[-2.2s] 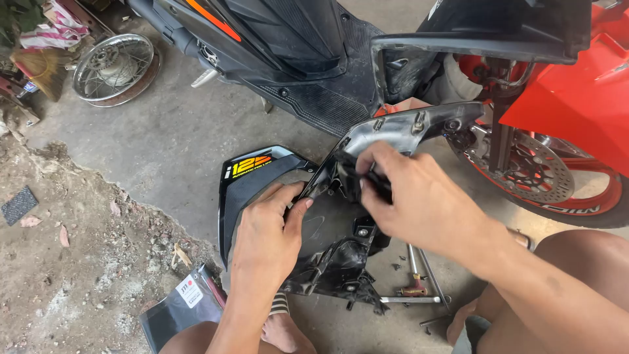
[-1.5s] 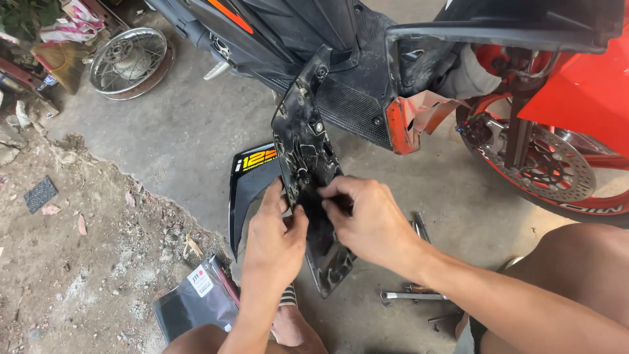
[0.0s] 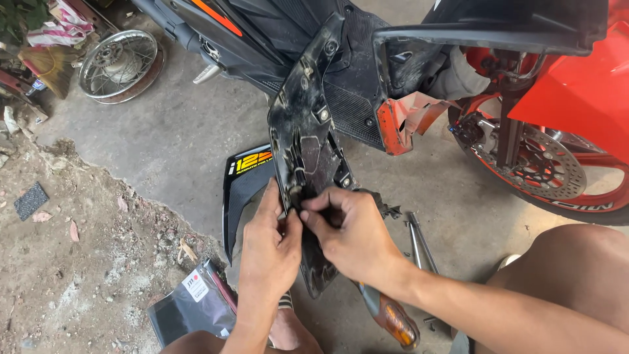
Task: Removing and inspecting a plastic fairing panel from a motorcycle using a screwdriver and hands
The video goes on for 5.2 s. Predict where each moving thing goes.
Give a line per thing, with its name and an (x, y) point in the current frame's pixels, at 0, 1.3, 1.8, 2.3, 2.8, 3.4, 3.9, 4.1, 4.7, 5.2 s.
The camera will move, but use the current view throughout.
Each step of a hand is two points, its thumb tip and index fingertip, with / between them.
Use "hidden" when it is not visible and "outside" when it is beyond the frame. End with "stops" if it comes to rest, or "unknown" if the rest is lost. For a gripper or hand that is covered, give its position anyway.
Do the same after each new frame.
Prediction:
black plastic fairing panel: (310, 162) (309, 162) (310, 161) (312, 156) (319, 156) (320, 155) (332, 170) (341, 170) (335, 183) (340, 171)
dark cloth rag: (316, 221) (315, 222) (320, 225) (318, 222) (319, 219) (314, 233) (316, 239) (321, 232) (338, 211) (336, 228)
screwdriver with orange and grey handle: (381, 310) (381, 309) (387, 309) (389, 303) (394, 301) (401, 308) (413, 306) (427, 288) (485, 219) (431, 312)
left hand: (291, 220)/(279, 176) (292, 221)/(280, 176) (290, 219)/(283, 175) (298, 221)/(287, 173) (296, 231)/(285, 176) (293, 232)/(289, 173) (296, 202)/(302, 185) (297, 204)/(306, 175) (303, 202)/(302, 187) (310, 223)/(312, 192)
right hand: (308, 220)/(302, 217) (310, 218)/(304, 219) (313, 224)/(309, 222) (315, 217)/(312, 217) (314, 215)/(309, 215) (315, 228)/(312, 233) (311, 245)/(309, 249) (327, 236)/(321, 233) (352, 205)/(348, 197) (341, 222)/(338, 226)

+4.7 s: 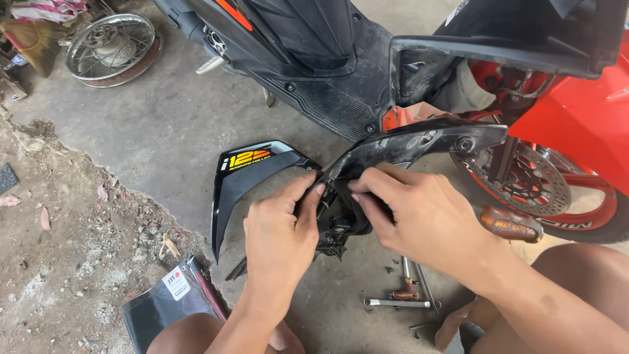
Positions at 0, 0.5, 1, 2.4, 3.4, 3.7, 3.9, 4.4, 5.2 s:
black plastic fairing panel: (349, 177) (353, 166) (332, 177) (346, 175) (324, 182) (331, 185) (330, 201) (342, 184) (346, 175)
dark cloth rag: (352, 205) (345, 222) (334, 240) (350, 233) (350, 208) (338, 219) (342, 206) (351, 215) (356, 212)
screwdriver with orange and grey handle: (496, 220) (434, 308) (418, 293) (443, 276) (443, 275) hidden hidden hidden (517, 236)
left hand: (315, 192)/(315, 178) (319, 215)/(324, 184) (315, 220)/(314, 185) (313, 210)/(317, 188) (290, 204)/(286, 147) (307, 215)/(320, 205) (319, 214)/(326, 197) (340, 206)/(333, 205) (343, 208)/(336, 199)
right hand: (366, 199)/(363, 191) (349, 216)/(347, 220) (341, 208)/(335, 210) (346, 203)/(342, 208) (355, 214)/(345, 194) (349, 212)/(339, 197) (353, 214)/(348, 184) (370, 214)/(352, 195) (382, 208)/(375, 192)

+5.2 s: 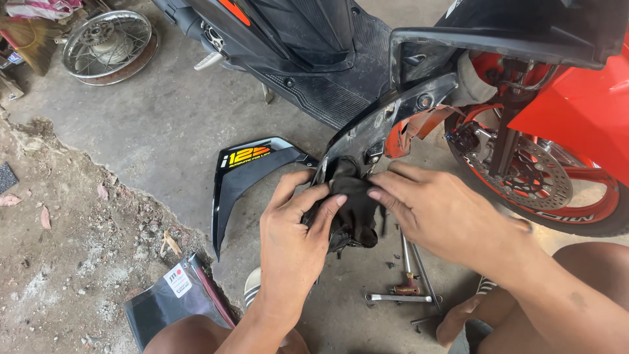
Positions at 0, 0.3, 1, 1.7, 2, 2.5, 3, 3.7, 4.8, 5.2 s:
black plastic fairing panel: (344, 167) (366, 170) (373, 185) (364, 187) (369, 182) (394, 197) (358, 207) (347, 213) (346, 189) (349, 200)
dark cloth rag: (354, 205) (368, 210) (371, 224) (367, 236) (373, 231) (377, 241) (362, 250) (354, 223) (349, 203) (356, 205)
screwdriver with orange and grey handle: (516, 224) hidden hidden hidden hidden (543, 183) (490, 230) (422, 291) hidden hidden
left hand: (341, 200)/(333, 191) (351, 210)/(346, 206) (357, 218)/(356, 200) (335, 214)/(343, 207) (358, 217)/(347, 212) (369, 237)/(365, 231) (341, 229)/(346, 225) (340, 244)/(348, 185) (318, 224)/(331, 181) (325, 240)/(350, 175)
right hand: (380, 200)/(373, 184) (401, 199)/(412, 205) (396, 214)/(385, 213) (388, 217)/(352, 198) (388, 210)/(355, 194) (412, 231)/(393, 231) (367, 239)/(358, 231) (356, 204)/(350, 198) (346, 191)/(341, 176) (359, 193)/(352, 181)

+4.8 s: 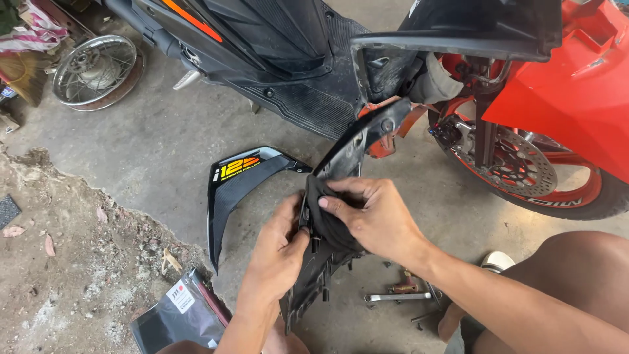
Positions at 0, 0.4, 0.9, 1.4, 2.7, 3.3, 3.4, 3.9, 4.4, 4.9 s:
black plastic fairing panel: (329, 202) (332, 212) (320, 202) (309, 200) (314, 200) (318, 210) (318, 206) (326, 211) (318, 209) (313, 192)
dark cloth rag: (332, 216) (340, 217) (327, 212) (327, 201) (322, 213) (316, 223) (327, 216) (340, 204) (325, 214) (327, 254)
screwdriver with orange and grey handle: hidden hidden hidden hidden (384, 275) (371, 300) (376, 299) (399, 252) (396, 267) (444, 248)
left hand: (304, 239)/(314, 195) (312, 254)/(331, 188) (313, 234)/(290, 175) (286, 196)/(284, 163) (292, 199)/(287, 157) (299, 205)/(289, 153) (299, 202)/(285, 153) (303, 207)/(296, 160) (301, 196)/(289, 165) (280, 172)/(270, 148)
right hand: (328, 204)/(322, 189) (341, 205)/(334, 194) (332, 211)/(324, 204) (329, 192)/(324, 185) (314, 187)/(316, 191) (316, 196)/(313, 200) (329, 192)/(326, 193) (331, 165)/(331, 169) (315, 188)/(315, 185) (322, 245)/(315, 248)

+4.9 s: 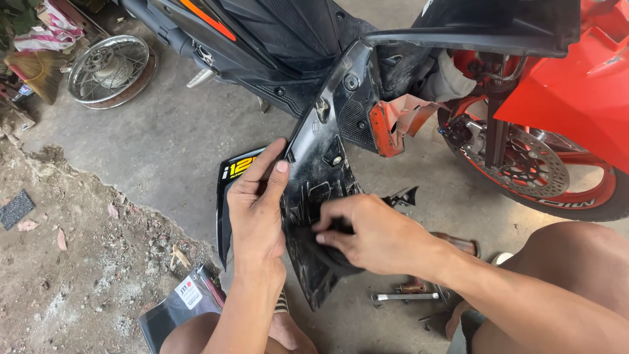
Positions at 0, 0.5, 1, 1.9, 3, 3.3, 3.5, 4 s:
black plastic fairing panel: (319, 187) (326, 182) (324, 194) (322, 224) (311, 214) (313, 213) (314, 214) (313, 226)
dark cloth rag: (332, 248) (328, 241) (362, 173) (340, 209) (315, 223) (319, 227) (317, 228) (322, 224)
screwdriver with orange and grey handle: (447, 244) (438, 244) (411, 224) (428, 263) (360, 303) (382, 298) (371, 303) (415, 275)
left hand: (287, 166)/(278, 144) (297, 162)/(288, 139) (291, 174)/(279, 140) (319, 211)/(300, 147) (317, 200)/(294, 144) (314, 198)/(285, 145) (314, 201)/(289, 147) (303, 215)/(286, 150)
right hand: (327, 239)/(321, 241) (320, 235)/(313, 239) (355, 138)/(352, 139) (339, 188)/(347, 185) (319, 199)/(326, 206) (318, 202)/(325, 207) (316, 199)/(326, 209) (318, 203)/(323, 206)

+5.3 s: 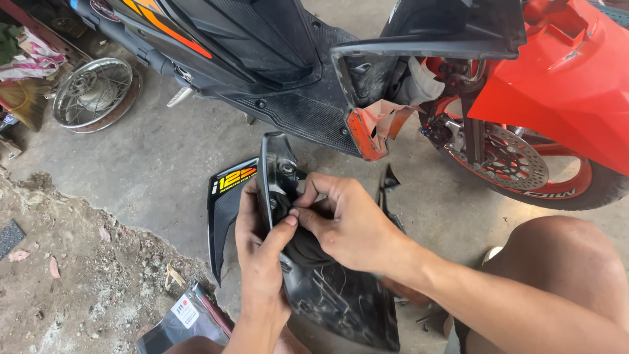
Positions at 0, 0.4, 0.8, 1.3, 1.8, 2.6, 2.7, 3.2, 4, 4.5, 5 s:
black plastic fairing panel: (305, 251) (297, 239) (291, 244) (295, 247) (300, 245) (299, 242) (295, 240) (277, 244) (256, 248) (255, 256) (244, 256)
dark cloth rag: (305, 241) (299, 236) (294, 230) (300, 232) (305, 237) (314, 244) (306, 243) (299, 252) (309, 224) (323, 240) (326, 240)
screwdriver with orange and grey handle: (401, 289) (379, 316) (406, 266) (424, 259) (443, 253) (419, 260) (416, 261) (402, 265) hidden hidden hidden
left hand: (292, 226)/(272, 175) (293, 227)/(269, 173) (285, 235)/(265, 179) (294, 228)/(261, 181) (288, 247)/(264, 183) (288, 245)/(262, 180) (280, 244)/(252, 174) (270, 237)/(237, 178) (231, 231)/(192, 177) (226, 245)/(191, 170) (205, 249)/(172, 172)
right hand: (299, 219)/(303, 219) (298, 224)/(303, 226) (304, 233)/(298, 218) (301, 228)/(299, 230) (315, 228)/(308, 229) (306, 227)/(310, 228) (298, 229)/(304, 229) (298, 294)/(284, 262) (312, 231)/(310, 220) (311, 237)/(312, 234) (317, 238)/(320, 238)

